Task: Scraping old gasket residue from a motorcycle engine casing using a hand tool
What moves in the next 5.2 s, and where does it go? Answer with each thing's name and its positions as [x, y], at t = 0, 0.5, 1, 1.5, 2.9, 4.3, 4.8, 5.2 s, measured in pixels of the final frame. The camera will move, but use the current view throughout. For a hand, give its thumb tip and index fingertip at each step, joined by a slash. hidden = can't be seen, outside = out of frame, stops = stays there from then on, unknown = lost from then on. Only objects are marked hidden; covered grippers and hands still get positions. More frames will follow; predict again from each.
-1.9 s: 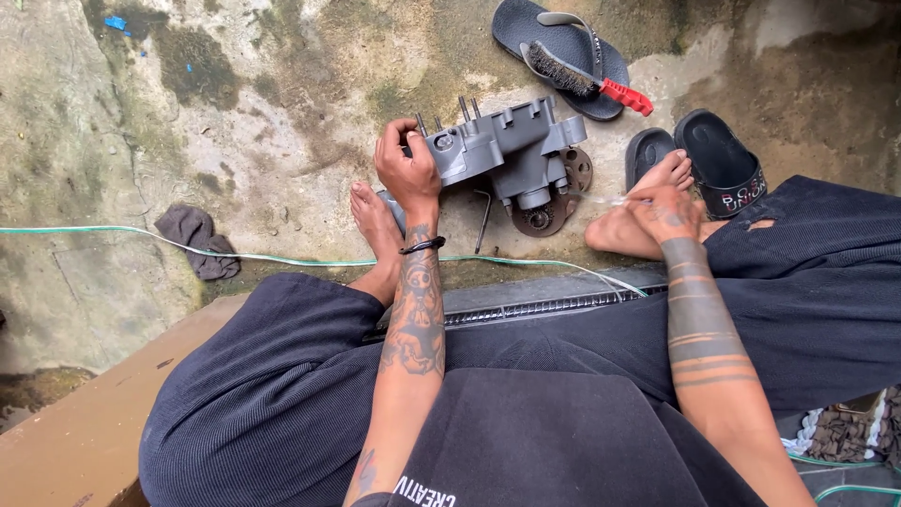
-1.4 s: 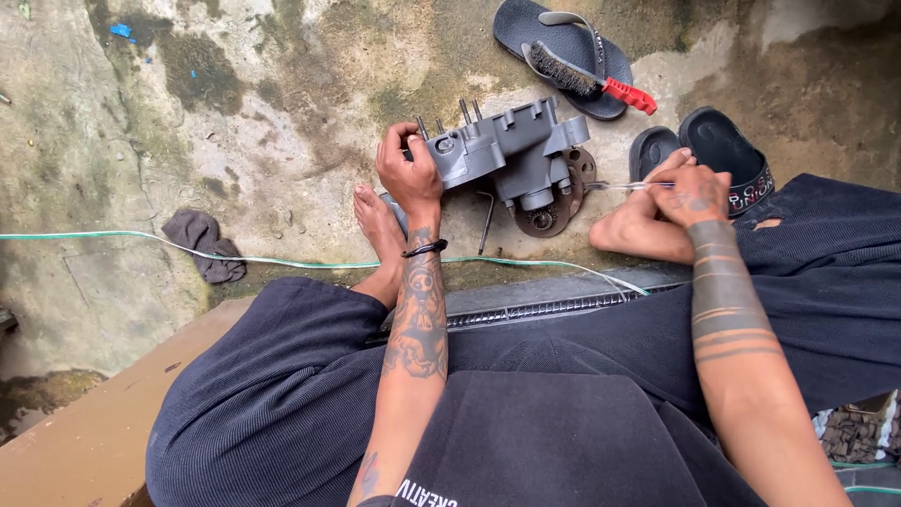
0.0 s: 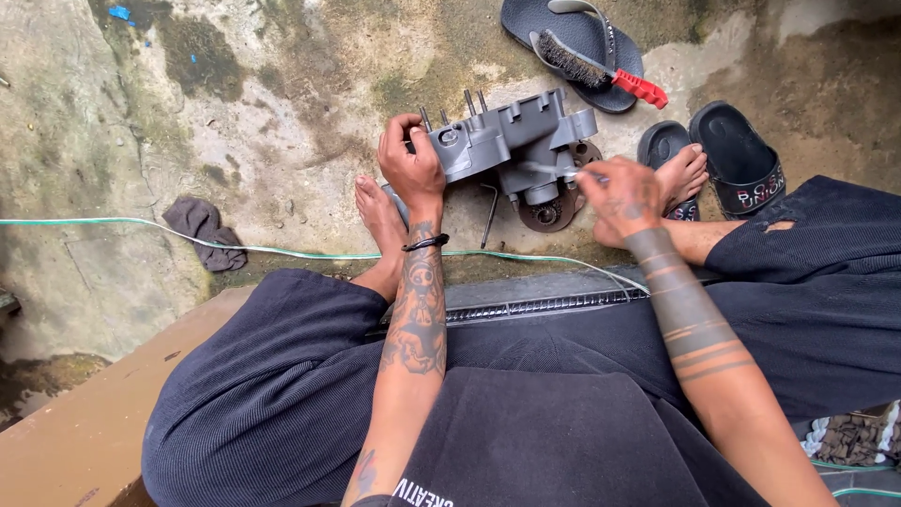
small metal wire brush: [555, 170] [567, 176] [573, 161] [556, 164] [520, 133] [535, 155] [524, 152] [543, 130]
right hand: [582, 171]/[585, 172] [591, 170]/[601, 162] [600, 160]/[625, 149] [572, 169]/[576, 163] [532, 168]/[524, 180] [547, 188]/[543, 200] [536, 191]/[526, 203] [577, 134]/[565, 128]

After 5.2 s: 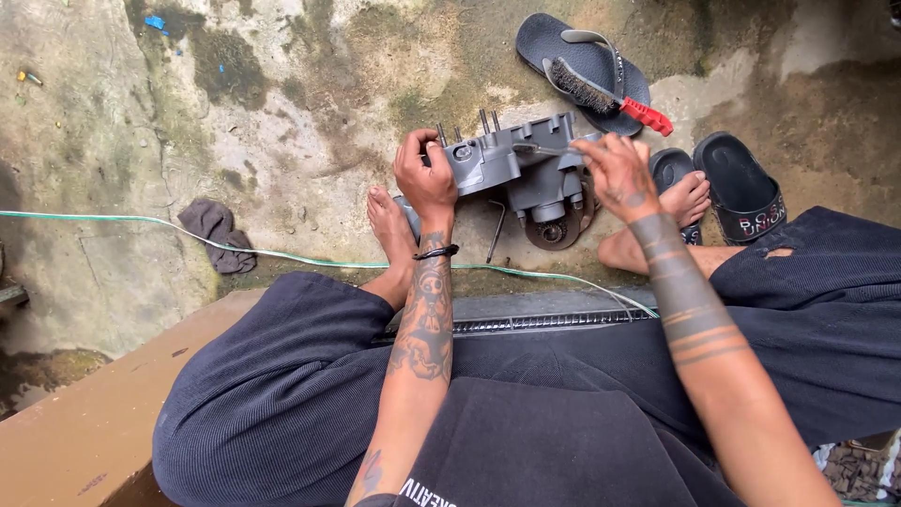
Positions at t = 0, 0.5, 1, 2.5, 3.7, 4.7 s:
small metal wire brush: [555, 149] [601, 137] [547, 157] [573, 178] [566, 199] [589, 170]
right hand: [588, 155]/[577, 148] [619, 140]/[612, 133] [553, 188]/[540, 188] [577, 216]/[573, 211] [563, 226]/[558, 231] [595, 201]/[590, 197]

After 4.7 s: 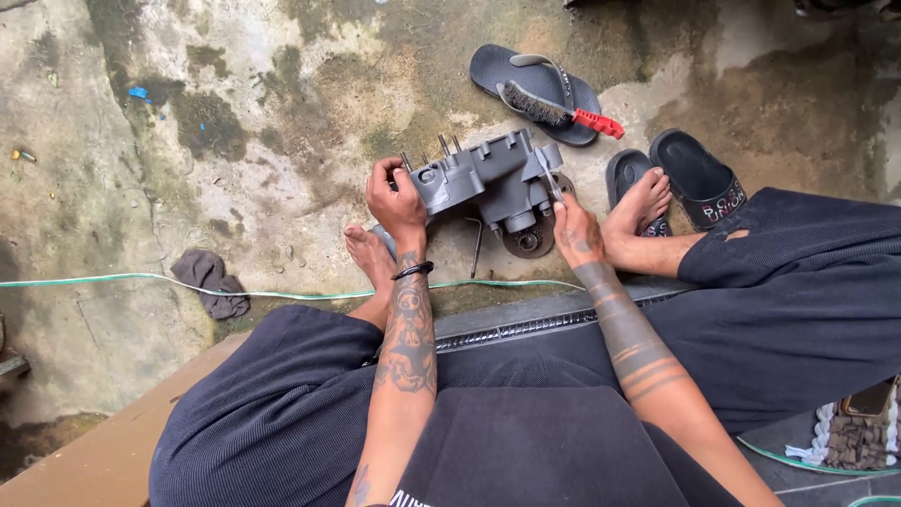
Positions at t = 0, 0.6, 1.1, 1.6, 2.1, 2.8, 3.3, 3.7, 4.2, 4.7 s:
small metal wire brush: [549, 177] [541, 192] [496, 237] [597, 154] [535, 163] [524, 192] [525, 180] [530, 175] [488, 178] [490, 159]
left hand: [400, 172]/[404, 164] [398, 170]/[404, 161] [396, 172]/[402, 163] [399, 170]/[403, 162] [402, 174]/[406, 165] [400, 173]/[406, 164] [403, 173]/[407, 165] [400, 173]/[404, 164] [396, 176]/[381, 158] [381, 179]/[376, 161]
right hand: [559, 205]/[554, 203] [550, 209]/[539, 208] [509, 254]/[500, 264] [614, 166]/[615, 168] [545, 181]/[533, 197] [532, 214]/[524, 231] [530, 196]/[525, 210] [541, 198]/[541, 211] [504, 204]/[502, 215] [513, 184]/[514, 195]

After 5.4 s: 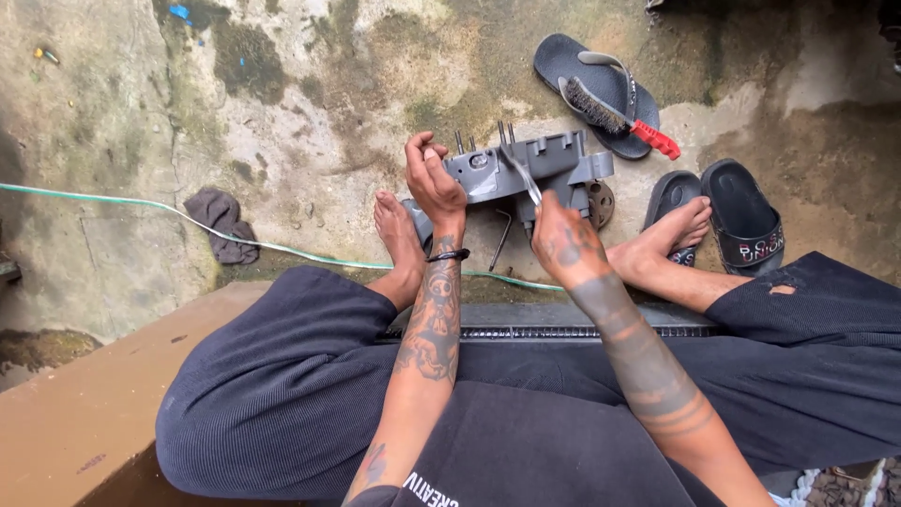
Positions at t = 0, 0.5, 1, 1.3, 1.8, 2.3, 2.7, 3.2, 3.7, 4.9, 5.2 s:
small metal wire brush: [524, 175] [516, 165] [540, 174] [546, 177] [549, 167] [582, 178] [574, 174] [590, 183] [583, 164] [592, 195] [589, 176]
right hand: [537, 221]/[537, 221] [535, 197]/[538, 203] [573, 197]/[558, 203] [571, 211]/[567, 203] [561, 202]/[551, 188] [594, 204]/[581, 202] [572, 200]/[564, 197] [594, 204]/[583, 204] [582, 192]/[579, 203] [599, 224]/[599, 226] [585, 205]/[580, 210]

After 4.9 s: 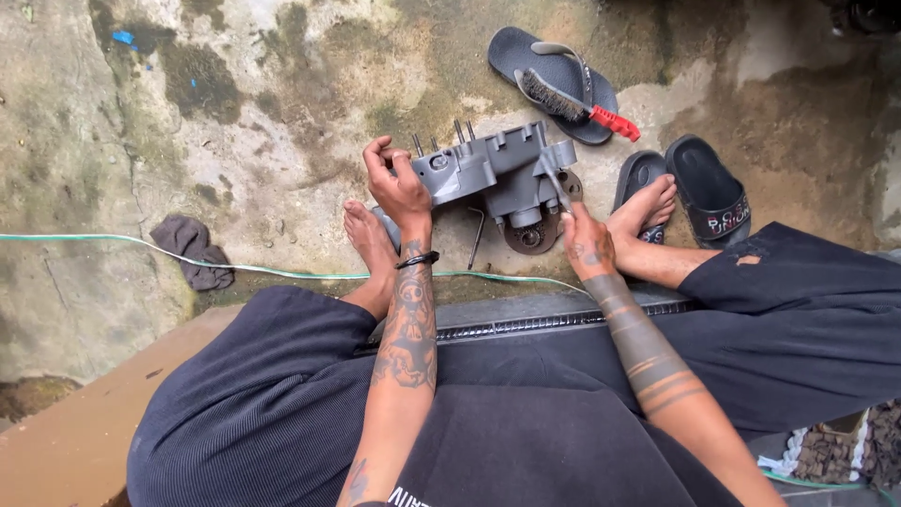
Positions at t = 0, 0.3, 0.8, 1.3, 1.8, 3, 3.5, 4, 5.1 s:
small metal wire brush: [559, 189] [555, 170] [543, 128] [556, 150] [537, 153] [491, 170] [482, 177] [470, 164] [489, 173]
right hand: [569, 216]/[569, 218] [553, 199]/[550, 205] [550, 154]/[535, 162] [565, 172]/[554, 181] [536, 185]/[525, 190] [511, 196]/[503, 204] [502, 209]/[503, 219] [485, 197]/[489, 202] [514, 194]/[514, 205]

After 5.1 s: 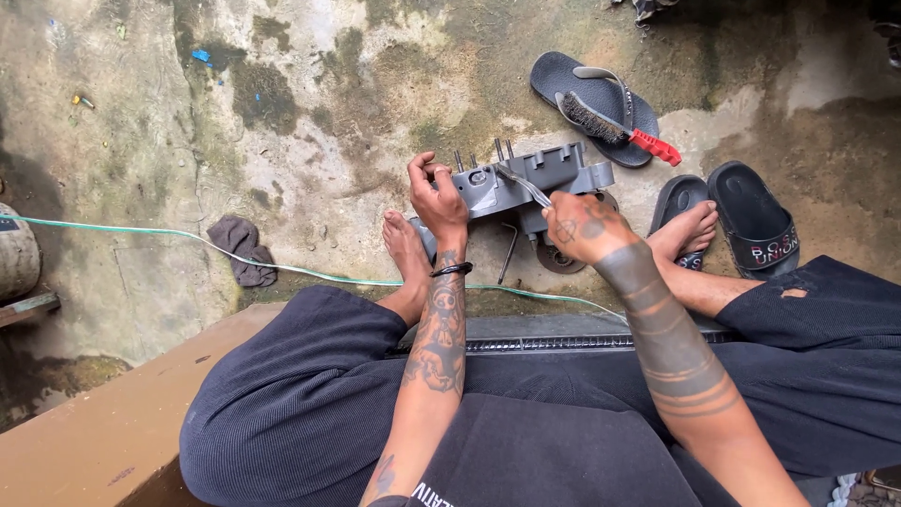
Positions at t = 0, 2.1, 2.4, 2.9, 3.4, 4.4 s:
small metal wire brush: [527, 186] [510, 175] [529, 192] [519, 178] [528, 183] [561, 235]
right hand: [551, 208]/[550, 219] [527, 205]/[531, 211] [549, 222]/[551, 231] [536, 204]/[548, 213] [547, 206]/[553, 213] [595, 256]/[592, 268]

